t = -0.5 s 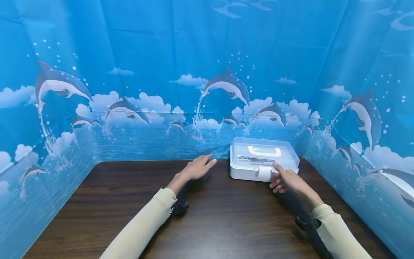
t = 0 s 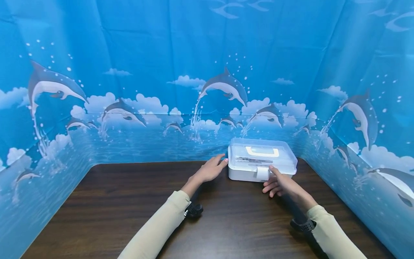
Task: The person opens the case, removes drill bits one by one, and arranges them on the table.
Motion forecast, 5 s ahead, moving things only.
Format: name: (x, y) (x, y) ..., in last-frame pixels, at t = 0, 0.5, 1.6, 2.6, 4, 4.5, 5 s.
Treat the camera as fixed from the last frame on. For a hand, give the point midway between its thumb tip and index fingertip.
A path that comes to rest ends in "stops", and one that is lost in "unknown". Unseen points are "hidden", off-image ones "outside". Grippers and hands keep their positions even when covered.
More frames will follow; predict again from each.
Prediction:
left hand: (221, 156) (227, 151) (232, 152) unknown
right hand: (263, 176) (261, 176) (261, 173) (262, 170) (262, 181) (260, 184) (272, 173)

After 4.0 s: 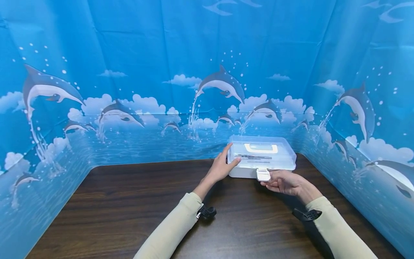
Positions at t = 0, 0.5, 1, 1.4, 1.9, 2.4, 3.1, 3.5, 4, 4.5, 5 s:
white plastic case with clear lid: (261, 158) (261, 158) (261, 158) (261, 159) (261, 159) (259, 161) (255, 167) (252, 170) (250, 173) (249, 173) (248, 177)
left hand: (231, 150) (231, 153) (232, 154) (233, 154) (231, 153) (227, 148) (223, 143) (217, 140) (215, 136) (212, 140) (209, 137)
right hand: (261, 178) (259, 181) (271, 170) (288, 147) (280, 156) (281, 157) (284, 154) (284, 153) (286, 150) (281, 156) (279, 151)

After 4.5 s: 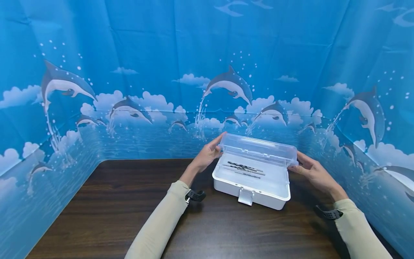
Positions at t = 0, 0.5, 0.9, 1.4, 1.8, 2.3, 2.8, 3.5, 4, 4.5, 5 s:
white plastic case with clear lid: (254, 173) (253, 177) (252, 182) (251, 184) stops
left hand: (218, 139) (215, 136) (215, 137) (214, 140) (213, 146) (211, 153) (211, 155) (210, 156) (209, 156) (208, 139) (225, 144)
right hand: (286, 158) (285, 153) (284, 153) (281, 154) (276, 159) (274, 166) (275, 167) (280, 156) (273, 156) stops

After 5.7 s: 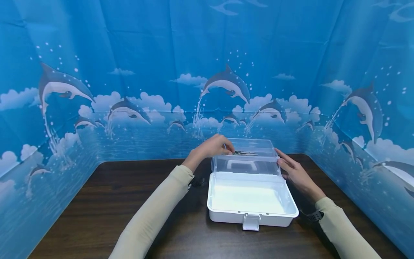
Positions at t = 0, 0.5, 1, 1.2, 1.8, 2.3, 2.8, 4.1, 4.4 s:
short dark drill bit: hidden hidden hidden hidden hidden (240, 152) (238, 146) (188, 149) (183, 158)
left hand: (229, 153) (231, 155) (231, 156) (232, 155) (232, 157) (231, 155) (225, 146) (176, 149) (170, 156)

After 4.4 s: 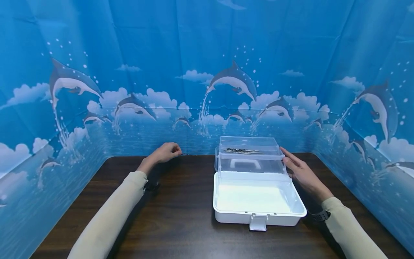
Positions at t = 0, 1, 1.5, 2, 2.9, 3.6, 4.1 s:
left hand: (176, 153) (174, 159) (189, 144) (224, 143) (235, 154) (228, 153) (230, 150)

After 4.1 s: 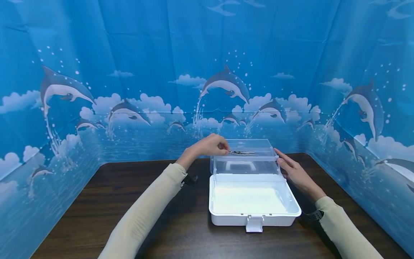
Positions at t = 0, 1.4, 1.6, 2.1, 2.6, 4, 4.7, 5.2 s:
thin silver drill bit: (237, 153) (193, 157) (188, 162) (180, 164) (180, 164) hidden (180, 164) (180, 164)
left hand: (224, 153) (181, 157) (178, 161) (170, 165) (169, 165) (226, 151) (233, 156) (234, 156)

